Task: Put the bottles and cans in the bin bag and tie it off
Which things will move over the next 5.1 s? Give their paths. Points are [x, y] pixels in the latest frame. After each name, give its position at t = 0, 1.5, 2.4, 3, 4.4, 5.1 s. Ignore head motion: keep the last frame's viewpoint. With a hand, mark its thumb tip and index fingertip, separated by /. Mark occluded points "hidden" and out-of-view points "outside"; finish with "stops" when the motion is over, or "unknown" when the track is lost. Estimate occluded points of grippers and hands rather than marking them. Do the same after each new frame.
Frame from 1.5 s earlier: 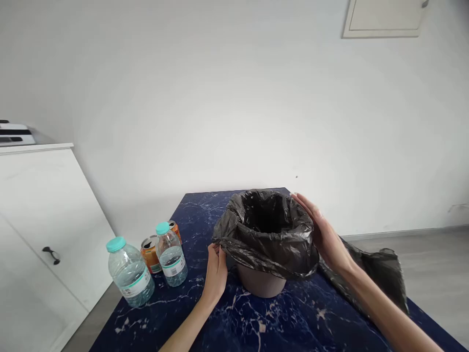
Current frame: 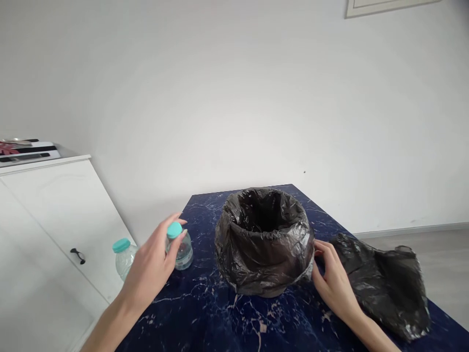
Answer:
clear plastic bottle with teal cap: [180, 246] [262, 217] [278, 216] stops
clear plastic bottle with teal cap: [126, 260] [126, 260] [124, 241] [121, 220] [268, 213] [263, 215]
left hand: [185, 234]/[182, 215] [261, 200]/[261, 199] unknown
right hand: [310, 256]/[308, 244] [297, 261]/[293, 254] [297, 264]/[292, 255] [297, 262]/[294, 256] [299, 261]/[294, 255] [312, 239]/[320, 220]

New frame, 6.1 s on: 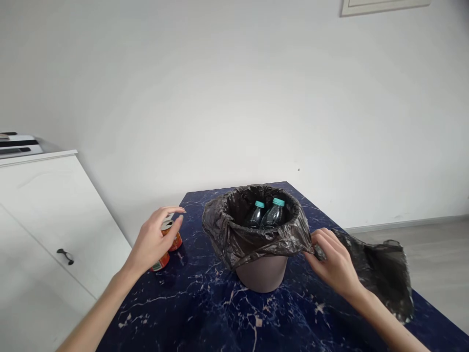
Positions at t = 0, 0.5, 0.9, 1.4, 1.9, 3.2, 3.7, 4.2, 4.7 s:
orange soda can: [160, 261] [158, 254] [147, 253] [264, 174] [256, 210] [255, 216] stops
orange soda can: [174, 238] [174, 238] [174, 238] [174, 238] [174, 238] [174, 236] [176, 157] [266, 202] [261, 188]
left hand: [183, 218]/[185, 212] [164, 238]/[150, 227] [155, 237]/[146, 231] [243, 189]/[239, 160] [261, 206]/[257, 198] [180, 227]/[166, 215] [189, 170]/[159, 137] [281, 206]/[281, 179] [274, 195]/[278, 167]
right hand: [307, 246]/[315, 255] [303, 253]/[307, 259] [302, 254]/[306, 261] [302, 254]/[305, 260] [301, 255]/[305, 262] [299, 256]/[302, 263] stops

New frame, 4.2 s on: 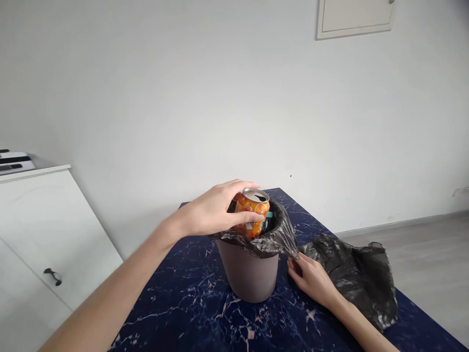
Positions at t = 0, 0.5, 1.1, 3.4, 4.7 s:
orange soda can: [251, 213] [249, 198] [245, 222] [245, 222] hidden
black bin liner bag: [255, 236] [253, 231] [253, 229] [252, 222] [243, 217]
left hand: [262, 218]/[263, 191] [258, 206]/[261, 180] [237, 185]/[240, 187] [219, 244]/[221, 218] [223, 200]/[233, 188]
right hand: [291, 264]/[294, 271] [291, 265]/[293, 271] [291, 266]/[295, 273] [280, 235]/[276, 206] [265, 191]/[250, 187]

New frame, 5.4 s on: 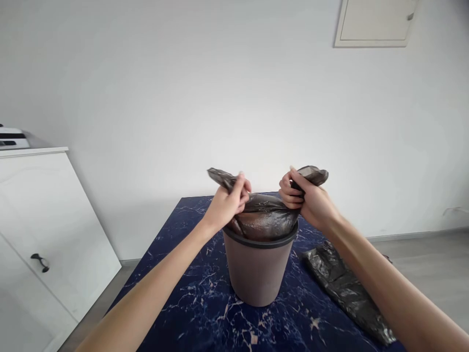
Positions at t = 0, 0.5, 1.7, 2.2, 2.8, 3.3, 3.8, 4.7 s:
black bin liner bag: [262, 217] [269, 216] [259, 215] [259, 217] [260, 218] [249, 216] [252, 217] [254, 218]
left hand: [251, 173]/[250, 194] [266, 201]/[266, 210] [257, 186]/[261, 191] [250, 189]/[256, 203] [250, 194]/[253, 210] [230, 185]/[229, 202] [240, 207]/[219, 223] [231, 213]/[223, 221]
right hand: [286, 167]/[294, 189] [273, 164]/[280, 182] [263, 175]/[248, 183] [278, 165]/[277, 180] [260, 176]/[254, 184] [247, 185]/[247, 197] [257, 190]/[264, 202] [257, 172]/[256, 190]

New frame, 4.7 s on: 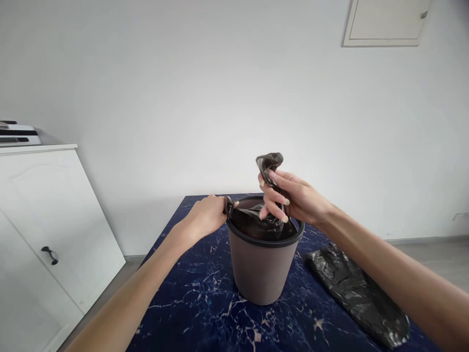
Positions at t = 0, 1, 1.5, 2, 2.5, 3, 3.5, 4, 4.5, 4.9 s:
black bin liner bag: [260, 217] [260, 219] [266, 229] [262, 213] [266, 222] [265, 219] stops
left hand: [237, 211]/[228, 219] [244, 192]/[250, 192] [271, 198]/[285, 195] [269, 221]/[246, 189] [252, 212]/[257, 216] [259, 211]/[258, 217] [263, 188]/[263, 206] [251, 197]/[244, 211] [238, 199]/[234, 203] [235, 197]/[235, 200]
right hand: [266, 171]/[264, 189] [249, 198]/[254, 200] unknown

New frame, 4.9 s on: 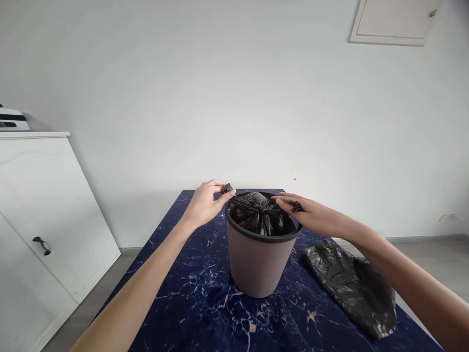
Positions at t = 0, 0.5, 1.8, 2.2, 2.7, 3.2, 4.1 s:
black bin liner bag: [261, 214] [247, 215] hidden [323, 205] [315, 217] [314, 218] [316, 225]
flat spare black bin bag: [353, 286] [353, 286] [353, 286] [353, 286] [353, 286] [353, 286] [356, 308]
left hand: [235, 192]/[234, 195] [233, 199]/[237, 202] [225, 247]/[226, 252] [227, 246]/[228, 252] [227, 245]/[227, 251] [227, 245]/[230, 246] [227, 244]/[229, 243]
right hand: [277, 204]/[270, 197] [260, 220]/[263, 221] unknown

